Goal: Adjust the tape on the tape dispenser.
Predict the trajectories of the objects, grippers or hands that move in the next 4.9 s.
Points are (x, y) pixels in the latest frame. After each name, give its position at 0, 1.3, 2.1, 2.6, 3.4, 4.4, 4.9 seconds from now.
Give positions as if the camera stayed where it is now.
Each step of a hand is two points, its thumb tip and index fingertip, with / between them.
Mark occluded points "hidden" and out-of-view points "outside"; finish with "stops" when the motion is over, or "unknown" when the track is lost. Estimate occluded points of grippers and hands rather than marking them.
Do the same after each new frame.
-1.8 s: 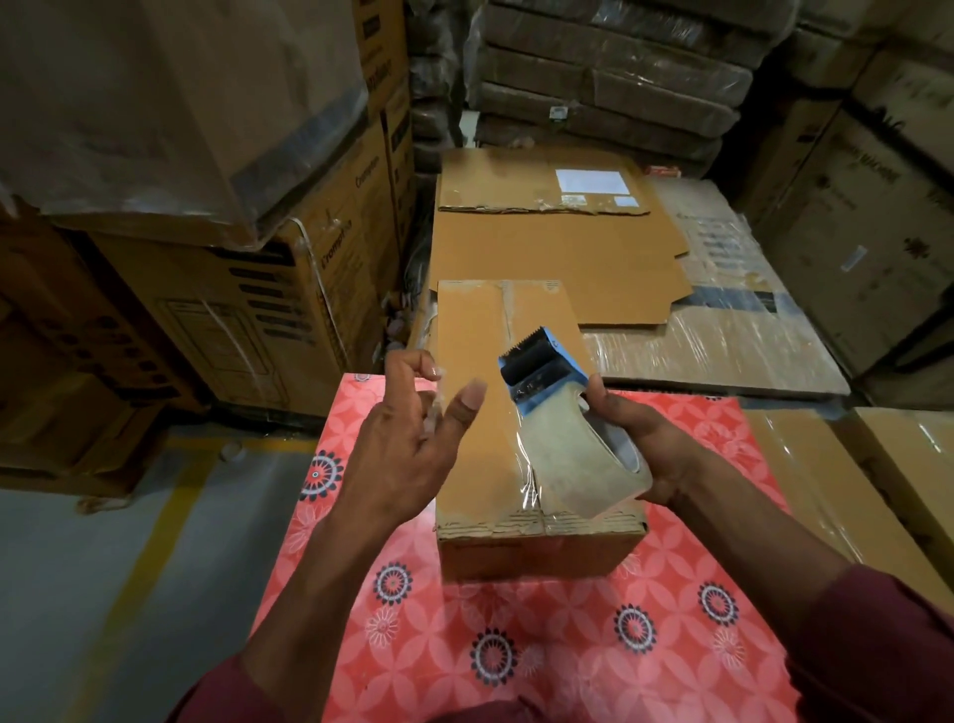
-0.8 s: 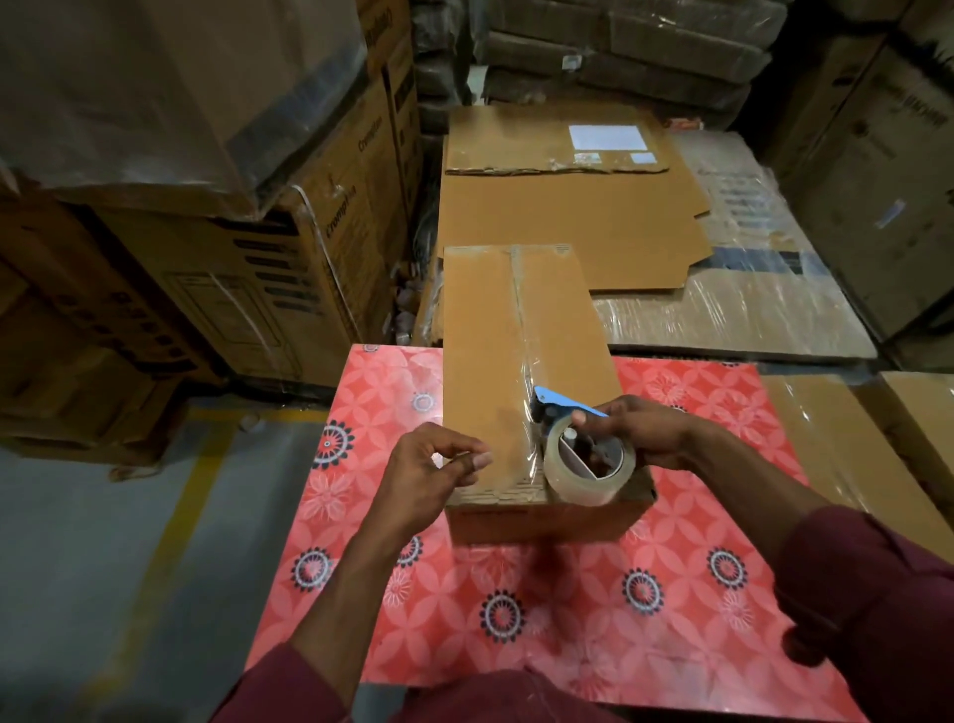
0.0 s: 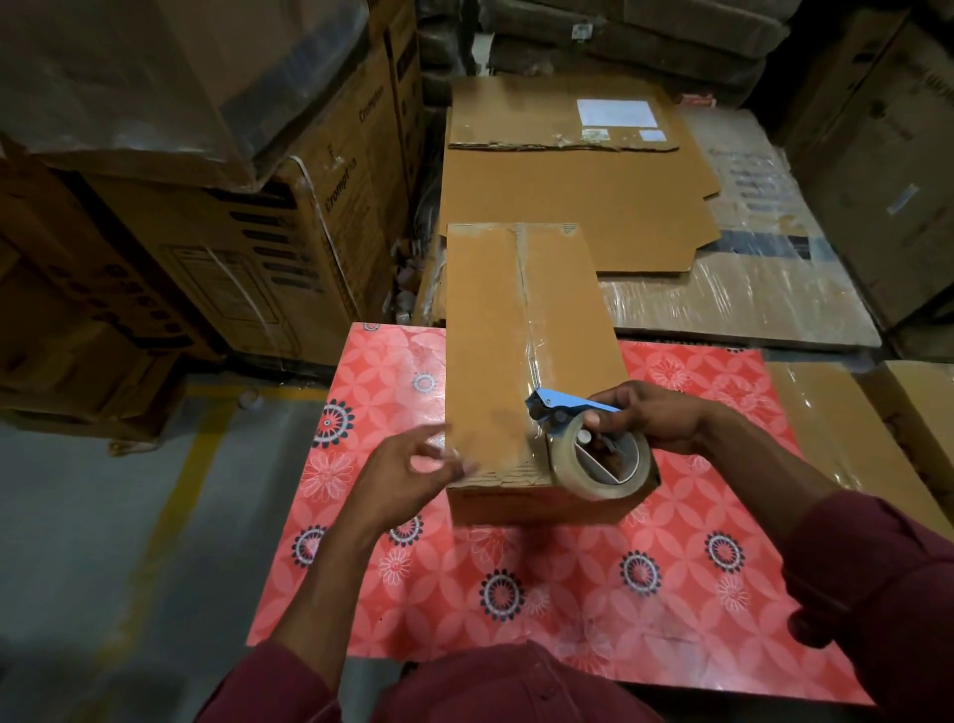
blue tape dispenser with clear tape roll: (592, 447) (588, 455) (610, 458) (610, 476) (608, 454) (584, 460) (552, 435)
left hand: (476, 459)/(454, 415) (549, 471)/(523, 373) (538, 459)/(533, 414) (552, 484)/(551, 427) (531, 431)/(529, 395) (527, 412)/(532, 397) (498, 409)/(500, 388)
right hand: (580, 422)/(577, 434) (575, 415)/(590, 454) (608, 415)/(591, 455) (594, 429)/(603, 469) (596, 411)/(576, 452) (557, 409)/(585, 457) (565, 384)/(559, 356)

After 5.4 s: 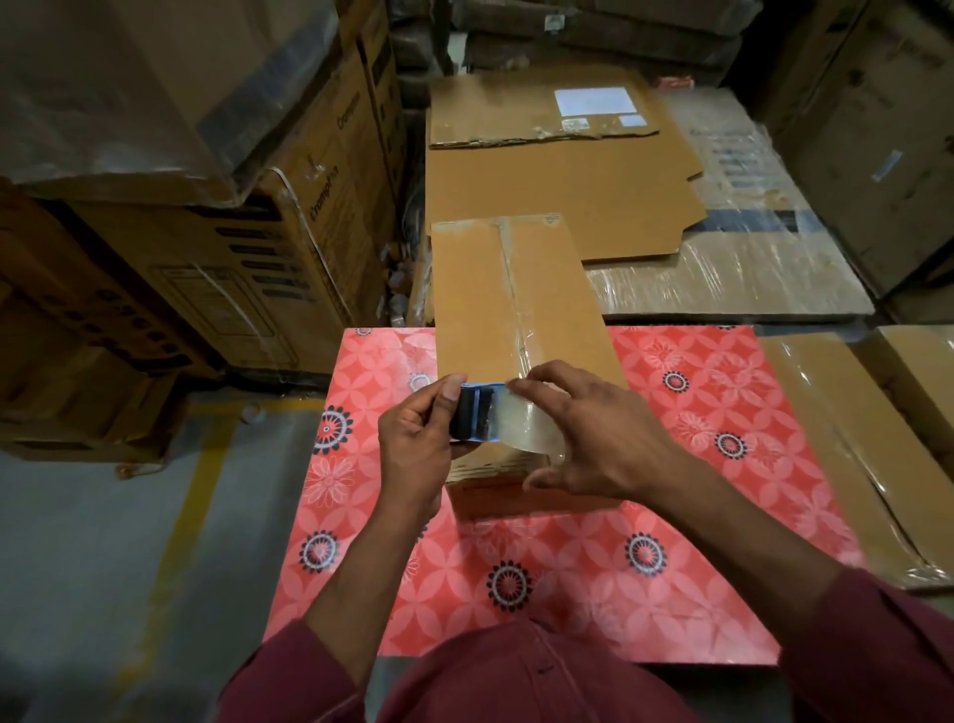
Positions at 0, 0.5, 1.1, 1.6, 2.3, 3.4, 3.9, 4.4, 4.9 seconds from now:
blue tape dispenser with clear tape roll: (511, 417) (522, 394) (525, 408) (533, 401) (532, 408) (532, 394) (528, 395) (516, 402) (528, 393)
left hand: (453, 383)/(466, 379) (450, 357)/(474, 352) (436, 353)/(474, 374) (453, 360)/(464, 357) (484, 426)/(478, 421) (474, 402)/(474, 403) (476, 396)/(474, 401) (451, 377)/(463, 369) (443, 361)/(475, 373)
right hand: (522, 479)/(510, 382) (530, 462)/(526, 369) (536, 474)/(533, 376) (550, 457)/(551, 369) (547, 453)/(539, 374) (543, 443)/(557, 367) (536, 444)/(558, 375) (521, 453)/(546, 380) (543, 442)/(568, 369)

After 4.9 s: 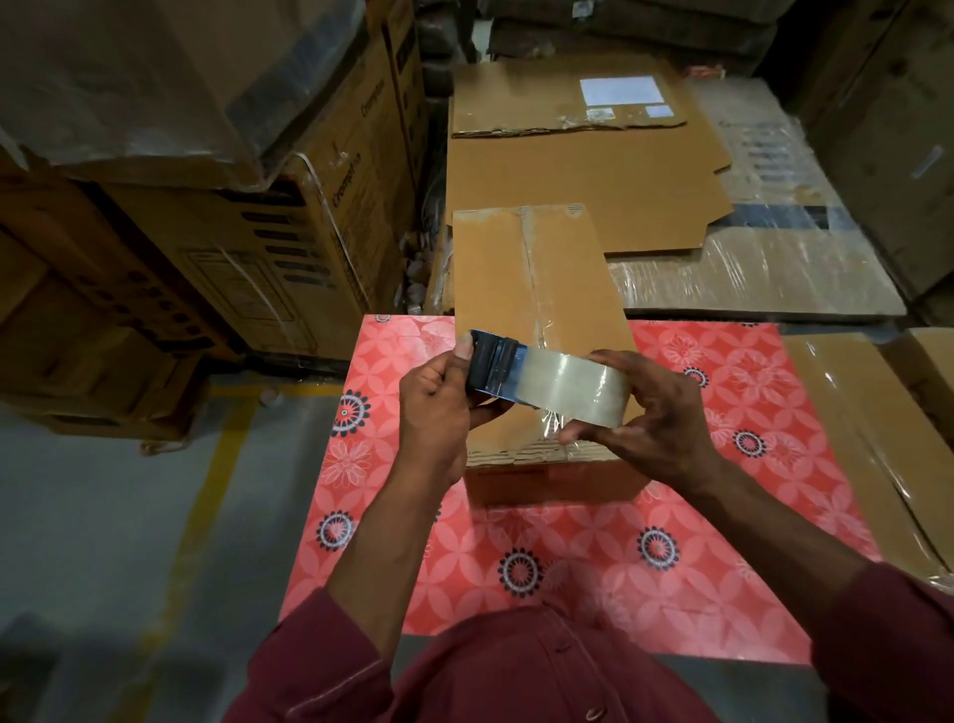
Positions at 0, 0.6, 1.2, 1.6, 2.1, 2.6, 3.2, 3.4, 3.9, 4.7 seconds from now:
blue tape dispenser with clear tape roll: (549, 380) (553, 389) (558, 409) (558, 409) (550, 406) (546, 407) (542, 397) (540, 400) (537, 405) (544, 409)
left hand: (464, 346)/(496, 360) (481, 337)/(504, 356) (485, 356)/(507, 381) (492, 337)/(514, 365) (504, 391)/(497, 381) (502, 388)/(501, 389) (474, 379)/(473, 377) (478, 385)/(478, 374) (466, 389)/(472, 380) (483, 393)/(483, 381)
right hand: (562, 428)/(589, 357) (524, 329)/(525, 337) (529, 379)/(519, 348) (539, 414)/(502, 363) (549, 448)/(518, 367) (540, 454)/(521, 361) (533, 441)/(526, 344) (531, 447)/(521, 348) (526, 456)/(518, 352) (534, 457)/(526, 359)

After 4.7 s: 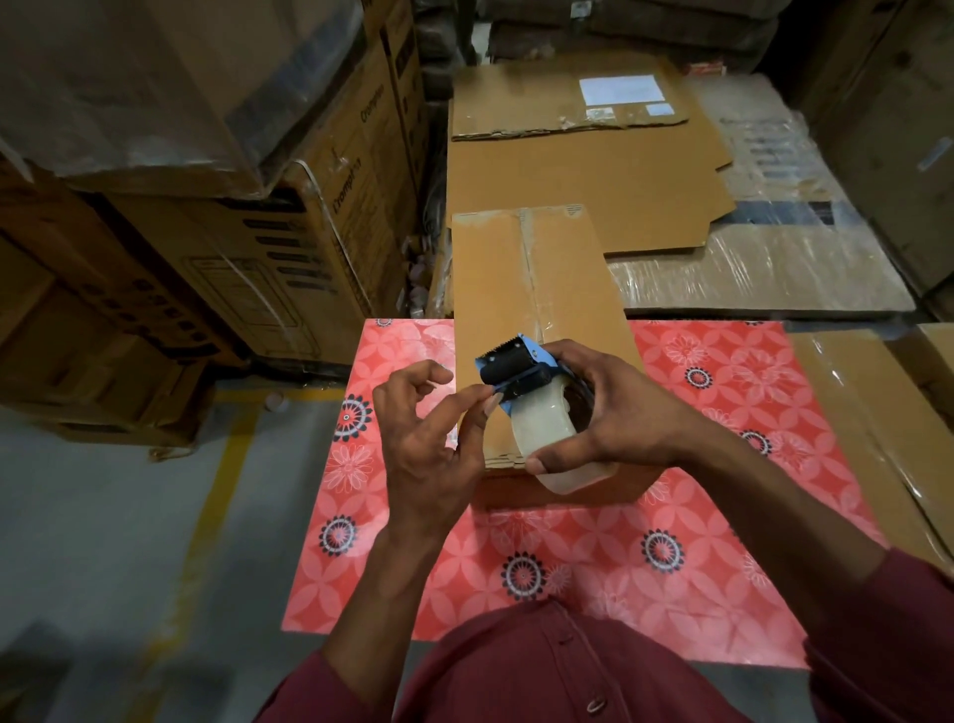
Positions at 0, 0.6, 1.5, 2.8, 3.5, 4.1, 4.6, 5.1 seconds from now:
blue tape dispenser with clear tape roll: (541, 413) (533, 404) (564, 412) (596, 433) (558, 384) (568, 383) (565, 382) (548, 382)
left hand: (480, 398)/(480, 385) (455, 392)/(469, 377) (493, 398)/(477, 345) (536, 430)/(519, 398) (557, 425)/(524, 347) (550, 427)/(509, 354) (537, 424)/(497, 350) (539, 405)/(499, 338)
right hand: (531, 462)/(522, 363) (520, 454)/(513, 355) (554, 446)/(537, 371) (602, 457)/(542, 410) (587, 440)/(563, 356) (629, 416)/(592, 348) (629, 422)/(600, 358) (553, 451)/(536, 330)

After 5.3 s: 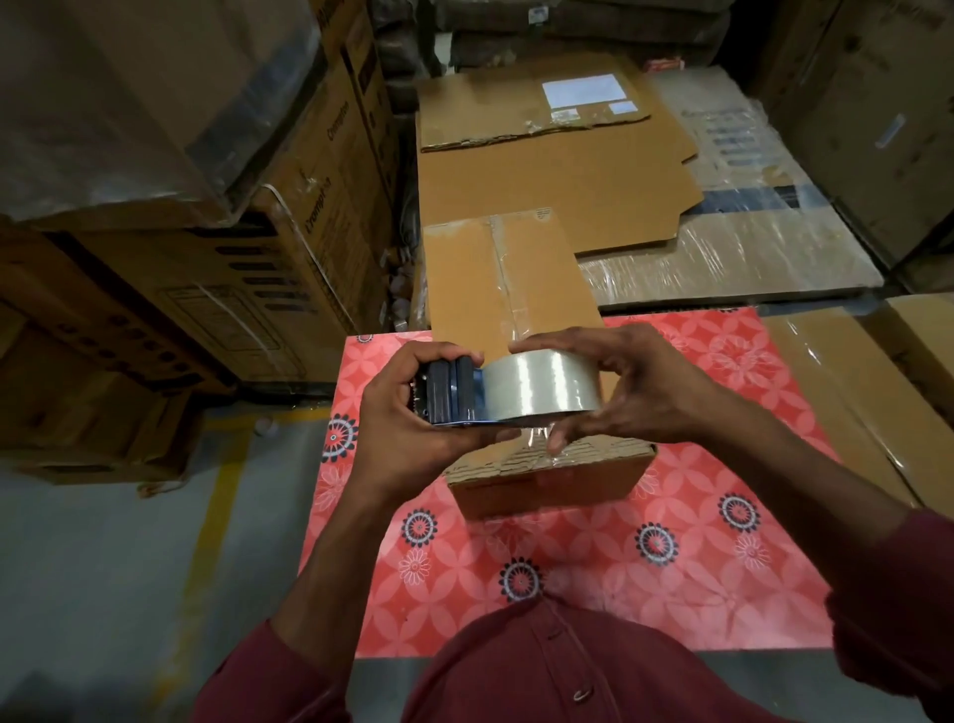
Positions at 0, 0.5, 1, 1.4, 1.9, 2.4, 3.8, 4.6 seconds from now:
blue tape dispenser with clear tape roll: (516, 388) (511, 388) (519, 384) (513, 383) (514, 379) (517, 375) (577, 417) (597, 413)
left hand: (504, 419)/(453, 353) (506, 415)/(455, 355) (505, 421)/(450, 360) (503, 421)/(448, 361) (505, 411)/(450, 325) (476, 403)/(480, 381) (409, 301)/(421, 315) (470, 325)/(480, 337)
right hand: (553, 443)/(524, 342) (545, 442)/(524, 326) (574, 425)/(551, 342) (573, 431)/(552, 329) (545, 421)/(540, 368) (551, 417)/(546, 351) (580, 430)/(571, 312) (608, 426)/(608, 374)

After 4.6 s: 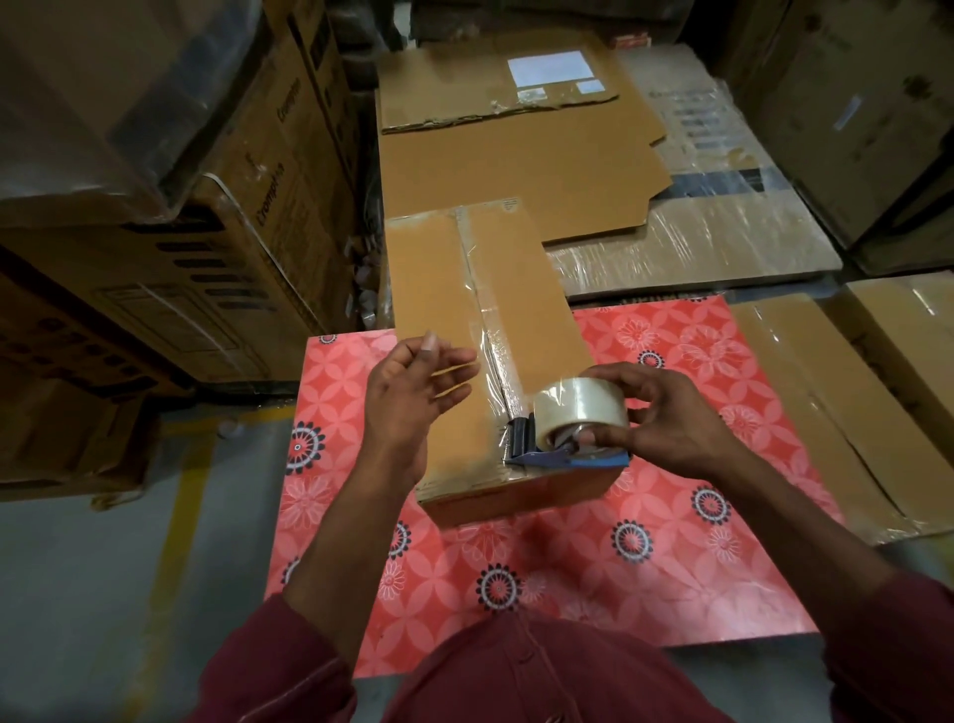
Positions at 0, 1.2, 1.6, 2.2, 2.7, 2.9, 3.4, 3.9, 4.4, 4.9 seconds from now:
blue tape dispenser with clear tape roll: (571, 425) (568, 428) (579, 435) (584, 442) (594, 436) (600, 447) (590, 454) (582, 467) stops
left hand: (434, 338)/(445, 350) (468, 287)/(486, 309) (422, 314)/(430, 328) (560, 484)/(538, 445) (565, 435)/(545, 430) (565, 459)/(552, 449) (550, 446)/(540, 438) (544, 477)/(555, 426) (508, 489)/(526, 457) (536, 441)/(545, 402)
right hand: (582, 438)/(581, 383) (606, 431)/(579, 381) (604, 449)/(613, 374) (624, 475)/(617, 429) (596, 499)/(587, 421) (617, 519)/(623, 480) (580, 537)/(576, 393) (560, 538)/(579, 422) (613, 562)/(568, 432) (629, 554)/(574, 442)

